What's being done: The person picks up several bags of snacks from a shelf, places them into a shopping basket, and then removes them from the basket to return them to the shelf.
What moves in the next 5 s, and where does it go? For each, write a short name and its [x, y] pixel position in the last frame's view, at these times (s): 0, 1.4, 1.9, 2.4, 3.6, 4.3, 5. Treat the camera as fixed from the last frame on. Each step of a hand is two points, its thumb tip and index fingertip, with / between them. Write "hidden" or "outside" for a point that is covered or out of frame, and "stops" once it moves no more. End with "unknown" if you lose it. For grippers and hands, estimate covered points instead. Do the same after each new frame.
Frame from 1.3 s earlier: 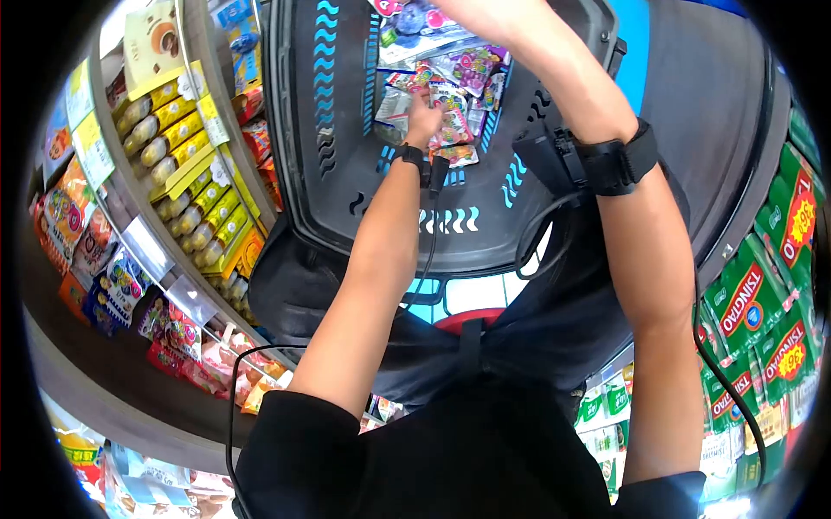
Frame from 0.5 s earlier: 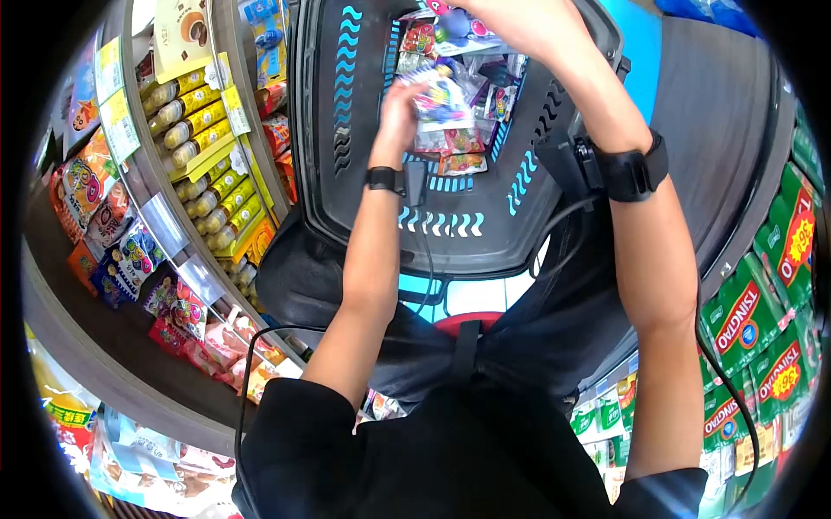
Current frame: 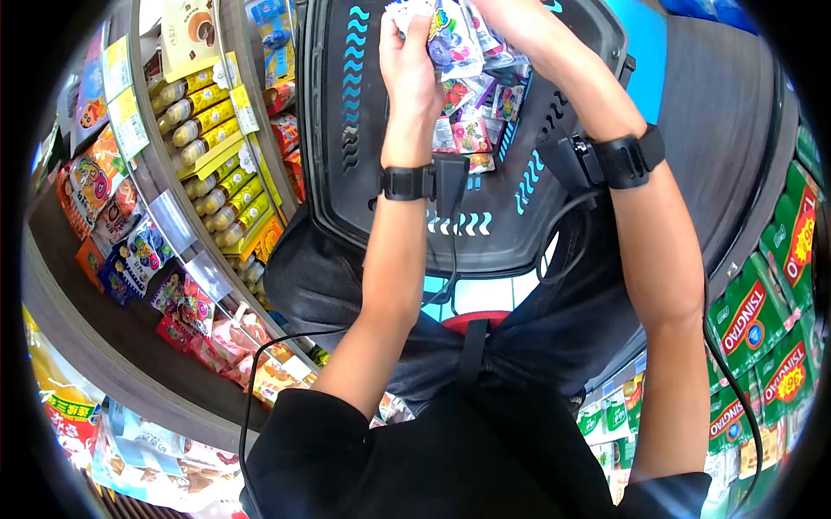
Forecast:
bunch of blue-and-white candy bags: [486, 34] [474, 26] [441, 20] [445, 13] outside [451, 11] [464, 22]
blue-and-white candy bag: [441, 39] [355, 19] [405, 11] hidden hidden hidden hidden
left hand: [420, 10]/outside [342, 46]/[338, 59] [409, 54]/[413, 43] [507, 119]/[509, 90] [497, 108]/[504, 87] [380, 40]/[378, 17] [435, 74]/[422, 71]
right hand: outside [455, 19]/[454, 13] [417, 30]/[407, 16] outside [448, 5]/outside [441, 34]/[437, 23] [453, 17]/outside

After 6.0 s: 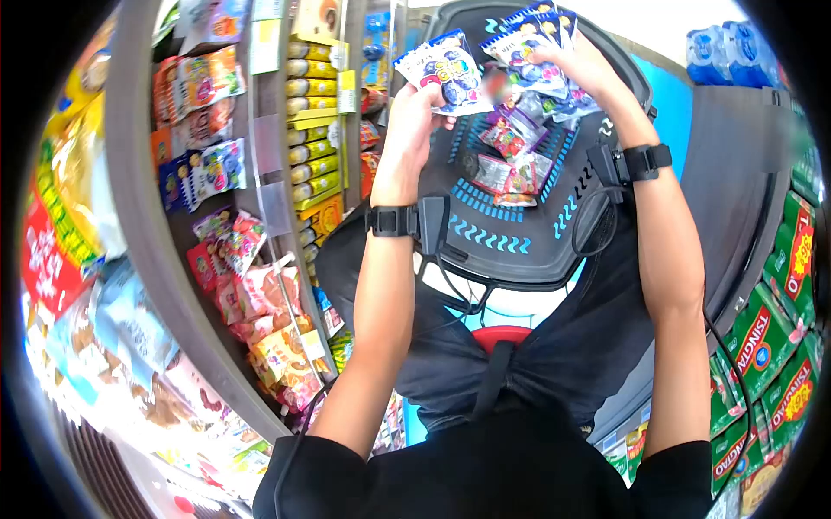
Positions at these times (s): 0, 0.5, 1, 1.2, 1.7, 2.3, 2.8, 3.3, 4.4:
bunch of blue-and-white candy bags: [535, 58] [503, 121] [475, 72] [478, 71] [472, 89] [501, 76] [531, 47] [458, 85] [454, 170]
blue-and-white candy bag: [447, 75] [462, 126] [464, 102] [465, 119] [471, 112] hidden hidden hidden hidden
blue-and-white candy bag: hidden hidden hidden hidden hidden [477, 155] [392, 110] [438, 113] hidden
left hand: [441, 93]/[446, 86] [460, 139]/[452, 121] [459, 123]/[444, 76] [437, 140]/[432, 70] [449, 102]/[435, 68] [460, 147]/[455, 103] [384, 118]/[386, 85] [422, 108]/[405, 75] [381, 104]/[394, 97]
right hand: [534, 60]/[539, 43] [496, 125]/[491, 106] [458, 121]/[467, 89] [473, 132]/[473, 96] [462, 123]/[467, 95] [522, 79]/[510, 61] [545, 60]/[531, 41] [484, 98]/[472, 91] [478, 188]/[453, 148]

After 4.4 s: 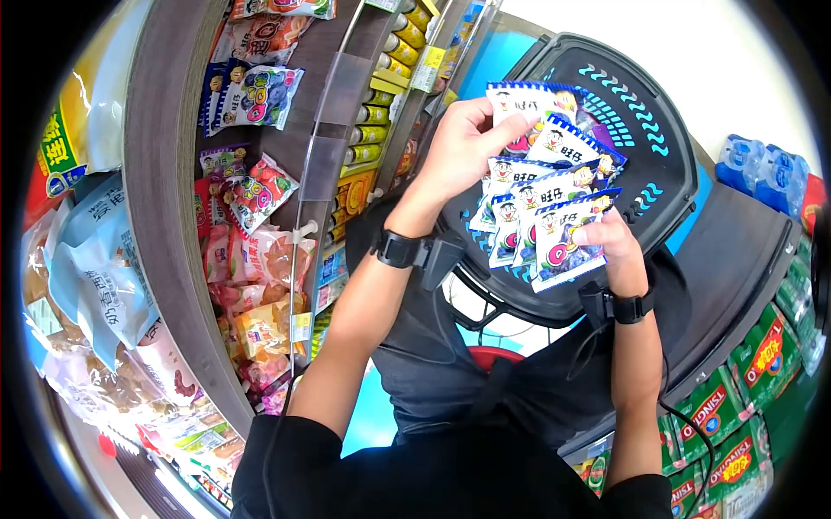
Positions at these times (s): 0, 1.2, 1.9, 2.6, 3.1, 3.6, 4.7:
bunch of blue-and-white candy bags: [552, 208] [544, 216] [537, 217] [545, 220] stops
blue-and-white candy bag: [532, 114] [264, 100] [279, 83] [285, 80] [288, 92] [274, 88] [272, 88]
left hand: [530, 118]/[535, 114] [274, 110]/[227, 120] [274, 91]/[268, 93] [284, 113]/[322, 59] [291, 120]/[275, 63] [272, 99]/[265, 100] [254, 110]/[248, 113]
right hand: [576, 236]/[551, 184] [562, 245]/[547, 186] [556, 244]/[542, 183] [561, 248]/[549, 176] [567, 247]/[552, 174] [562, 247]/[549, 174] [560, 247]/[548, 172]

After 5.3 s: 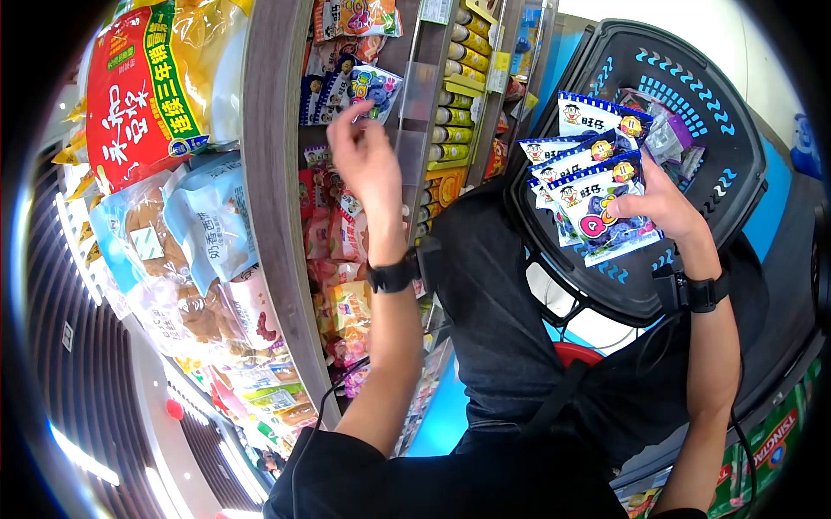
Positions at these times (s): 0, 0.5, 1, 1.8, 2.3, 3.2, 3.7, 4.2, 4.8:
bunch of blue-and-white candy bags: [597, 188] [596, 189] [591, 192] [592, 214] [592, 208] [592, 208] [590, 208] [494, 186] [453, 139]
blue-and-white candy bag: hidden hidden [594, 127] [513, 99] [363, 106] [373, 94] [375, 94] [381, 101] [381, 103]
left hand: [375, 123]/[368, 106] [380, 91]/[374, 74] [415, 102]/[416, 98] [461, 103]/[466, 108] [325, 124]/[329, 125] [362, 112]/[355, 119] [385, 102]/[371, 114] [366, 123]/[357, 132] [374, 107]/[342, 109]
right hand: [608, 208]/[596, 147] [609, 208]/[596, 149] [604, 211]/[592, 152] [608, 217]/[588, 147] [611, 212]/[591, 138] [608, 213]/[590, 141] [607, 212]/[589, 140] [507, 187]/[497, 120] [456, 126]/[452, 98]

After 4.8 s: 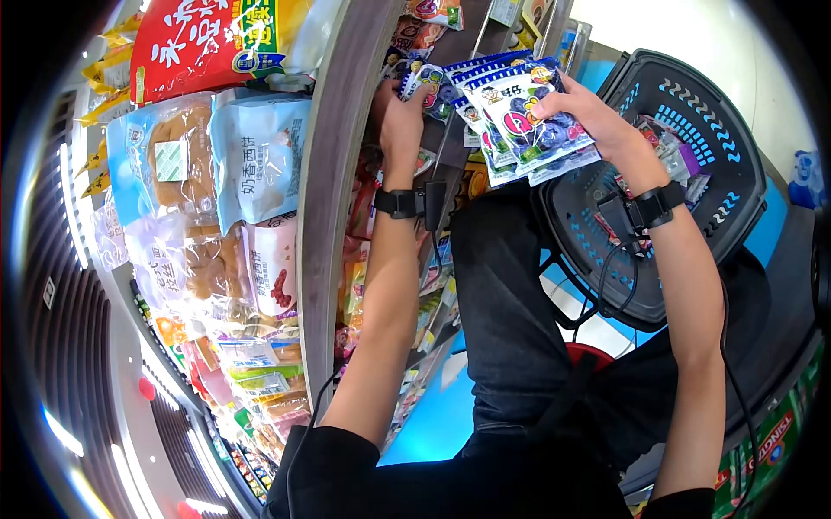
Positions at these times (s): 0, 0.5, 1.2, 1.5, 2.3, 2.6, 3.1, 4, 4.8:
bunch of blue-and-white candy bags: [522, 119] [505, 111] [575, 131] [603, 144] [597, 167] [589, 192] [611, 206] [619, 193] [612, 189]
blue-and-white candy bag: [431, 88] [414, 84] [441, 78] [433, 89] [436, 86] [423, 87] [423, 87] [423, 87] hidden
blue-and-white candy bag: hidden hidden hidden hidden hidden hidden hidden [576, 219] [413, 87]
left hand: [434, 85]/[398, 83] [400, 85]/[385, 94] [431, 96]/[455, 60] [423, 95]/[441, 64] [433, 105]/[451, 48] [544, 165]/[528, 139] [584, 205]/[563, 191] [575, 208]/[555, 190] [387, 96]/[375, 96]
right hand: [534, 105]/[522, 86] [517, 102]/[504, 79] [590, 124]/[575, 97] [619, 140]/[602, 108] [617, 165]/[595, 124] [613, 192]/[596, 150] [628, 204]/[622, 182] [634, 181]/[622, 173] [629, 181]/[618, 173]

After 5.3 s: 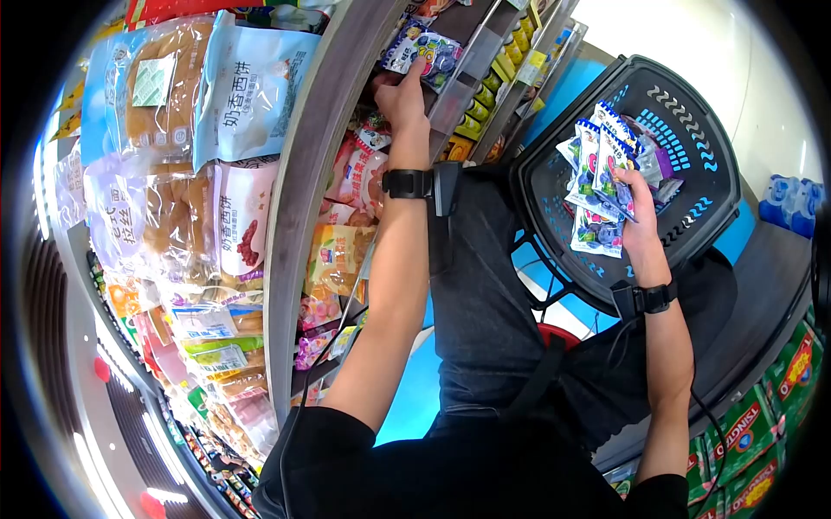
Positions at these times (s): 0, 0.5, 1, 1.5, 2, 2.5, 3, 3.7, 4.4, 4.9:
bunch of blue-and-white candy bags: [602, 175] [604, 175] [605, 175] [606, 177] [608, 175] [616, 174] [647, 148] [637, 148] [630, 151] [601, 178]
blue-and-white candy bag: [597, 234] [600, 234] [602, 233] [605, 234] [606, 234] [603, 230] [579, 202] [430, 55] [446, 54] [446, 54]
left hand: [418, 61]/[396, 65] [382, 56]/[368, 62] [397, 50]/[381, 56] [430, 64]/[421, 65] [423, 69]/[405, 70] [588, 172]/[595, 174] [581, 207]/[578, 190] [434, 71]/[429, 77] [462, 85]/[458, 87] [584, 168]/[566, 137]
right hand: [620, 171]/[607, 161] [623, 170]/[609, 162] [623, 171]/[611, 161] [628, 170]/[619, 160] [627, 169]/[619, 161] [630, 170]/[626, 162] [665, 160]/[659, 152] [655, 159]/[651, 152] [646, 162]/[641, 153] [619, 173]/[609, 163]

